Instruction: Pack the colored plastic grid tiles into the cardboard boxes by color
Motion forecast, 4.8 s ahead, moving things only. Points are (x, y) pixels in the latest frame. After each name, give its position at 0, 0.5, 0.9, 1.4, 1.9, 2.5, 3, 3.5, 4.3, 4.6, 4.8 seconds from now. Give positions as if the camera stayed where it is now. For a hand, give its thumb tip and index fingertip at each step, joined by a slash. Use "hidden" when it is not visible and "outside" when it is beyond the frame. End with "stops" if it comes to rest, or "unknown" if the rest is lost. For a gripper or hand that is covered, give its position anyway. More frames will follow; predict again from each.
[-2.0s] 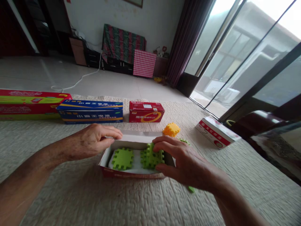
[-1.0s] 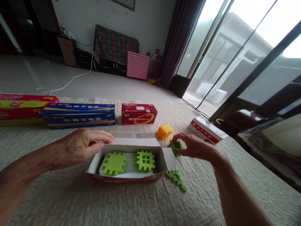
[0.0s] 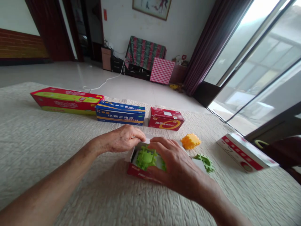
red cardboard box with yellow swirl: (153, 168) (160, 166) (158, 166) (159, 166) (157, 168) (161, 166) (160, 166) (162, 168) (160, 168) (154, 171) (157, 170)
green square tile with arched opening: hidden (203, 161) (204, 162) (206, 151) (149, 155) (147, 158) (147, 158) (147, 158) (147, 158) hidden hidden
green square tile with window grid: hidden hidden hidden hidden hidden (202, 161) (202, 161) (193, 159) (173, 155) (149, 157) (148, 158)
right hand: (150, 168)/(146, 152) (209, 161)/(201, 149) (211, 169)/(201, 155) (211, 159)/(206, 144) (155, 166)/(150, 149) (203, 158)/(198, 147) (209, 169)/(201, 152) unknown

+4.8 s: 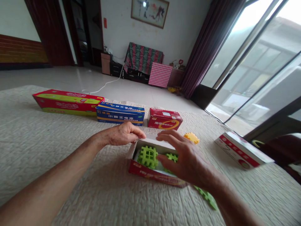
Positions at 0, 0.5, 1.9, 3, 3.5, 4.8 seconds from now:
green square grid tile: hidden (205, 164) (201, 164) (173, 162) stops
green square tile with window grid: hidden hidden hidden hidden (205, 165) (191, 166)
left hand: (136, 139)/(146, 141) (139, 141)/(145, 142) (145, 144)/(147, 148) stops
right hand: (161, 156)/(157, 142) (219, 167)/(212, 156) (203, 170)/(199, 160) (211, 161)/(203, 149) (209, 174)/(198, 157) (197, 177)/(185, 158)

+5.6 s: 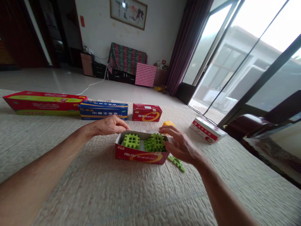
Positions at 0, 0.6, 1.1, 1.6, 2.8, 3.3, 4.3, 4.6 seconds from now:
small green grid tile: hidden (179, 144) (179, 144) (173, 127) (134, 138) (134, 138) hidden hidden
green triangular grid tile: (176, 163) (176, 163) (176, 163) (176, 163) (174, 158) (178, 155) (136, 136) (136, 139)
left hand: (125, 131)/(129, 133) (125, 131)/(130, 134) (125, 131)/(130, 133) (125, 131)/(130, 133) (127, 130)/(129, 129) (127, 130)/(129, 129) (125, 129)/(130, 130) (124, 126)/(128, 125)
right hand: (169, 143)/(159, 135) (181, 137)/(172, 129) (178, 149)/(170, 140) (173, 133)/(171, 125) (179, 164)/(175, 154) (180, 160)/(177, 156) (135, 141)/(130, 135) (162, 129)/(160, 121)

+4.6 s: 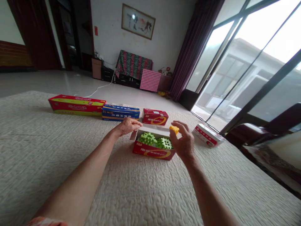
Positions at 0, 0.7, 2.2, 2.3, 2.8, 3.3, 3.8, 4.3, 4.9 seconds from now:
left hand: (140, 127)/(142, 127) (129, 124)/(129, 123) (143, 133)/(141, 125) (143, 134)/(140, 124) (141, 132)/(138, 118) (143, 135)/(142, 126) (142, 134)/(142, 135) (142, 134)/(143, 135) (144, 133)/(145, 134)
right hand: (172, 130)/(170, 124) (183, 139)/(181, 135) (173, 142)/(172, 133) (173, 142)/(173, 133) (173, 141)/(177, 130) (174, 149)/(174, 136) (177, 142)/(173, 141) (175, 145)/(172, 140) (175, 144)/(172, 140)

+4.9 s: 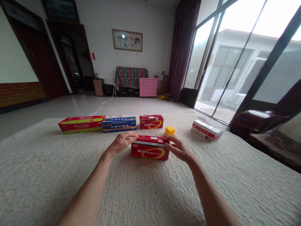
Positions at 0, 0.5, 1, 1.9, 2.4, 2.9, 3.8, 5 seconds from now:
red cardboard box with yellow swirl: (150, 148) (150, 148) (150, 148) (150, 149) (150, 149) (150, 145) (148, 145) (173, 118)
left hand: (136, 138)/(138, 139) (137, 137)/(139, 138) (134, 140)/(137, 139) (135, 141)/(136, 144) (135, 143)/(139, 143) (134, 142)/(139, 143) (134, 141)/(138, 143) (149, 134)/(150, 134)
right hand: (165, 144)/(164, 141) (165, 143)/(163, 141) (166, 145)/(164, 142) (165, 146)/(164, 145) (165, 146)/(161, 144) (166, 144)/(162, 143) (152, 151)/(150, 142) (176, 120)/(171, 116)

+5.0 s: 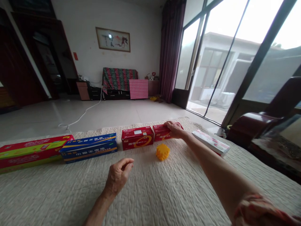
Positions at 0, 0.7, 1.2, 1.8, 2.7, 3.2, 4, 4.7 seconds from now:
white cardboard box with red stripe: (211, 143) (206, 145) (211, 146) outside outside outside outside outside
left hand: (132, 163)/(134, 162) (133, 165)/(134, 163) (137, 167)/(138, 165) outside outside/(120, 215) outside/(115, 197) outside/(113, 190) outside/(127, 191)
right hand: (170, 133)/(164, 127) (196, 143)/(201, 130) (206, 145)/(208, 136) outside/(129, 207) outside/(149, 206) outside/(150, 217) (157, 211)/(156, 204) (161, 162)/(157, 157)

